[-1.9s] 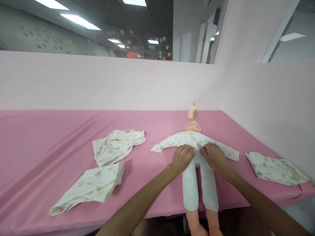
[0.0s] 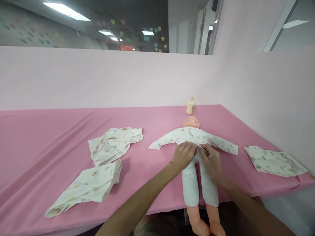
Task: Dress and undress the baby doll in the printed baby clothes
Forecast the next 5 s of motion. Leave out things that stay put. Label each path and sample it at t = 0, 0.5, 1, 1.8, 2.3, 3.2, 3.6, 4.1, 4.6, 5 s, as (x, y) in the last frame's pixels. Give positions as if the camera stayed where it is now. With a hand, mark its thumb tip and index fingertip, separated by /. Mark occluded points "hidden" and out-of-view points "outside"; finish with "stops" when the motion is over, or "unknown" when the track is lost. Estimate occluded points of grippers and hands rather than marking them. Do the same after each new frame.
green-printed baby shirt: (192, 136) (192, 137) (192, 137) (193, 137) (195, 136) (195, 137) (196, 140) (197, 141) (193, 135) (193, 131)
left hand: (194, 147)/(193, 150) (192, 148)/(193, 151) (192, 149)/(193, 151) (191, 146)/(189, 151) (193, 143)/(190, 150) (193, 143)/(191, 149) (184, 156)/(181, 159) (191, 163)/(190, 168) (177, 134)/(177, 137) (182, 124)/(181, 127)
right hand: (200, 147)/(197, 148) (197, 153)/(193, 148) (198, 154)/(192, 148) (198, 156)/(193, 147) (197, 154)/(192, 144) (197, 155)/(193, 146) (208, 164)/(205, 156) (205, 159)/(202, 164) (206, 133)/(204, 136) (202, 124)/(202, 127)

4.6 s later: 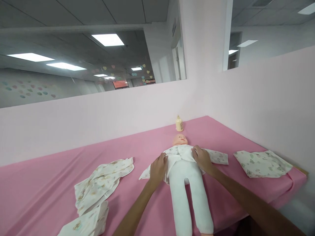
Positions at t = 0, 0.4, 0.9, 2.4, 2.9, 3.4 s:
green-printed baby pants: (262, 164) (262, 164) (262, 164) (205, 165) (210, 194) outside
green-printed baby shirt: (181, 154) (181, 149) (184, 148) stops
left hand: (165, 157)/(167, 159) (169, 145)/(169, 148) (160, 153)/(160, 158) (191, 180)/(199, 169) (227, 207)/(218, 182) unknown
right hand: (193, 149)/(193, 152) (189, 140)/(190, 143) (231, 158)/(231, 153) (230, 198)/(224, 169) (233, 191)/(227, 200) unknown

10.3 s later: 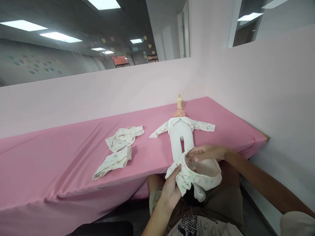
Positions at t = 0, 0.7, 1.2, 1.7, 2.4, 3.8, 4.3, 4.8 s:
green-printed baby pants: (194, 176) (185, 182) (182, 193) (178, 190) (180, 183) (179, 181) (176, 173) (175, 165)
left hand: (183, 165)/(185, 160) (172, 177)/(176, 167) (173, 187)/(172, 185) (175, 179)/(172, 172) (177, 173)/(174, 167) (173, 162)/(176, 157) (177, 167)/(176, 158) (175, 168)/(173, 165)

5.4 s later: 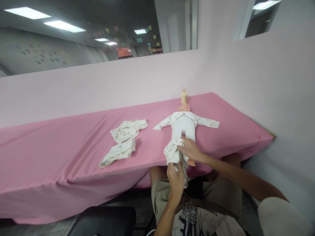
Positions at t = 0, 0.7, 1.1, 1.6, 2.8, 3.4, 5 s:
green-printed baby pants: (176, 155) (180, 154) (178, 153) (179, 156) (176, 153) (172, 163) (172, 157)
left hand: (181, 161)/(179, 160) (179, 160)/(178, 157) (178, 160)/(175, 154) (175, 156)/(172, 150) (167, 139)/(166, 142) (166, 146)/(162, 144) (169, 132)/(170, 131)
right hand: (180, 146)/(181, 146) (181, 135)/(181, 133) (184, 150)/(184, 143) unknown

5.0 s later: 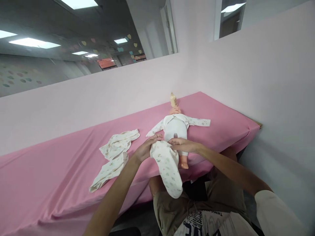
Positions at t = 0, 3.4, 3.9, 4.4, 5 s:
green-printed baby pants: (167, 165) (184, 161) (182, 162) (184, 159) (184, 162)
right hand: (169, 149)/(166, 147) (192, 178)/(189, 168) (182, 164)/(176, 158) (197, 147)/(192, 146) (183, 152)/(179, 150)

